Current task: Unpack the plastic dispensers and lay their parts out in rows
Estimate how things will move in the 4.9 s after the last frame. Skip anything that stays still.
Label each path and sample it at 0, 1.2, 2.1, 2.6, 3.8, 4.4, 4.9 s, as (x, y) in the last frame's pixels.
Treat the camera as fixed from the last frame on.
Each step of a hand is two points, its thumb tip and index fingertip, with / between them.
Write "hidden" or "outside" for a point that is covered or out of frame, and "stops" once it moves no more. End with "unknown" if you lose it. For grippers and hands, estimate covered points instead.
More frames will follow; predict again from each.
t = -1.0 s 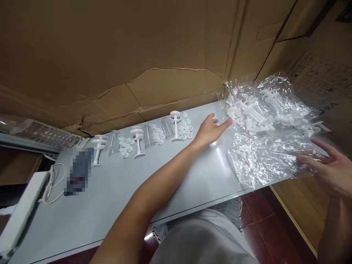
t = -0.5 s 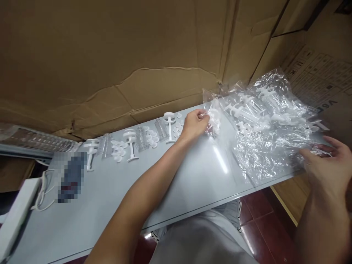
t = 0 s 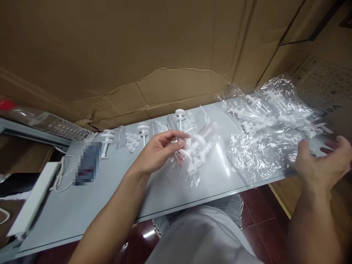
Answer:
clear plastic bag: (195, 149) (173, 172) (177, 163) (179, 165) (177, 165) (181, 158) (188, 150)
white dispenser plunger with cap: (193, 145) (185, 164) (185, 164) (184, 163) (166, 161) (132, 163) (95, 180)
clear ribbed dispenser barrel: (206, 133) (193, 164) (191, 158) (191, 161) (185, 158) (160, 158) (132, 161)
left hand: (185, 142)/(188, 138) (141, 172)/(145, 160) (160, 173)/(163, 172) (168, 168)/(169, 163) (140, 169)/(144, 174) (99, 174)/(106, 177) (62, 200)/(70, 208)

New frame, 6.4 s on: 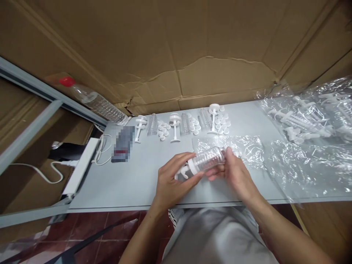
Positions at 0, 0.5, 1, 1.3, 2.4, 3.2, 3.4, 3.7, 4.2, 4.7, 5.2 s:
white dispenser plunger with cap: (188, 169) (186, 172) (188, 166) (190, 168) (183, 180) (138, 177) (139, 177) (140, 175) (157, 170) (175, 165) (175, 164)
clear ribbed dispenser barrel: (209, 159) (208, 168) (211, 165) (214, 166) (204, 180) (150, 160) (150, 160) (152, 159) (170, 156) (188, 154) (188, 153)
white nozzle tip: (238, 148) (236, 158) (233, 163) (237, 163) (228, 176) (175, 163) (172, 158) (170, 156) (231, 110) stops
left hand: (202, 170)/(198, 157) (196, 173)/(196, 164) (197, 168)/(197, 159) (199, 171)/(200, 161) (193, 188)/(193, 174) (147, 172)/(140, 168) (147, 172)/(139, 168) (148, 170)/(141, 166) (166, 169)/(158, 160) (182, 165)/(176, 155) (183, 165)/(177, 156)
right hand: (222, 149)/(211, 165) (229, 157)/(235, 175) (232, 156)/(235, 166) (237, 160)/(242, 174) (227, 170)/(232, 184) (180, 164)/(183, 169) (177, 159)/(179, 164) (175, 157)/(177, 163) (227, 110)/(235, 113) (236, 110)/(237, 109) (235, 109)/(237, 108)

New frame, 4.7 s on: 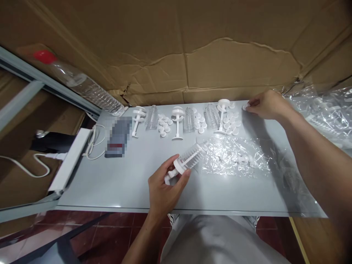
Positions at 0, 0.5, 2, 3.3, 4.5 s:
white dispenser plunger with cap: (177, 168) (177, 168) (246, 114) (249, 120) (248, 118)
clear ribbed dispenser barrel: (192, 156) (192, 156) (298, 117) (263, 124) (263, 121)
left hand: (186, 169)/(179, 157) (186, 169)/(179, 157) (245, 122)/(236, 116) (261, 108)/(245, 113) (227, 133)/(213, 139)
right hand: (247, 109)/(248, 107) (247, 107)/(249, 106) (292, 103)/(285, 110) (261, 113)/(268, 124) (279, 136)/(276, 125)

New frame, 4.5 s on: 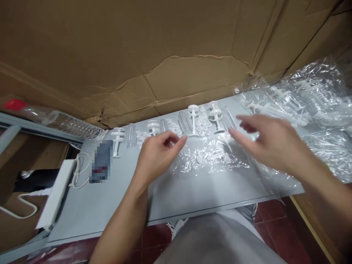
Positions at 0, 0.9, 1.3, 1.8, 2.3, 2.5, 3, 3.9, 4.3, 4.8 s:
clear plastic bag: (212, 155) (202, 161) (205, 163) (206, 162) (207, 163) (206, 163) (210, 153) (199, 166) (202, 164) (203, 166)
white nozzle tip: hidden hidden hidden (187, 167) (190, 166) (188, 167) (209, 130) hidden hidden hidden
left hand: (188, 138)/(181, 145) (163, 181)/(159, 176) (171, 183)/(172, 179) (174, 179)/(181, 174) (189, 172)/(192, 163) (185, 172)/(191, 167) (200, 134)/(200, 135) (208, 109)/(204, 113) (174, 176)/(175, 176) (178, 172)/(182, 169)
right hand: (230, 131)/(233, 120) (208, 179)/(208, 159) (210, 180)/(208, 160) (211, 179)/(209, 156) (215, 178)/(205, 161) (214, 179)/(205, 162) (212, 177)/(206, 164) (215, 175)/(210, 162) (212, 176)/(211, 163) (212, 175)/(211, 165)

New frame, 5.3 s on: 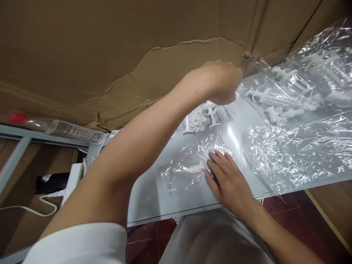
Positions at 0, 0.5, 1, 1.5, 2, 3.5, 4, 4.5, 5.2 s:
clear plastic bag: (194, 163) (195, 161) (196, 162) (199, 161) (197, 162) (197, 162) (198, 162) (201, 161) (203, 161)
white nozzle tip: (237, 95) (232, 101) hidden hidden hidden hidden hidden hidden hidden
white nozzle tip: hidden hidden (190, 169) (191, 169) (150, 162) hidden hidden hidden hidden
white nozzle tip: hidden hidden hidden hidden (173, 169) (177, 170) (222, 110) hidden hidden
left hand: (231, 95)/(221, 102) (235, 99)/(230, 101) (157, 166)/(157, 172) (188, 174)/(191, 166) (151, 167)/(152, 164) (178, 176)/(180, 170) (203, 117)/(205, 116) unknown

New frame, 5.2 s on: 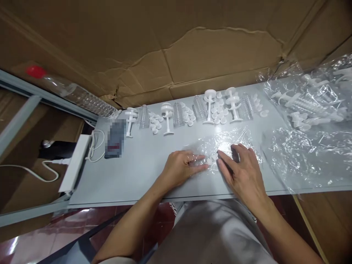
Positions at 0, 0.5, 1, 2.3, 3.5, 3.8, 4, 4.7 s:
white nozzle tip: (209, 161) hidden hidden (258, 117) stops
white nozzle tip: (213, 154) (213, 154) (213, 154) (199, 157) (278, 124) (275, 121) (271, 121) (294, 126)
right hand: (222, 161)/(220, 152) (224, 160)/(222, 150) (225, 159)/(225, 150) (224, 166)/(222, 153) (284, 126)/(285, 125) (280, 122)/(281, 124) (276, 122)/(275, 123) (294, 130)/(299, 127)

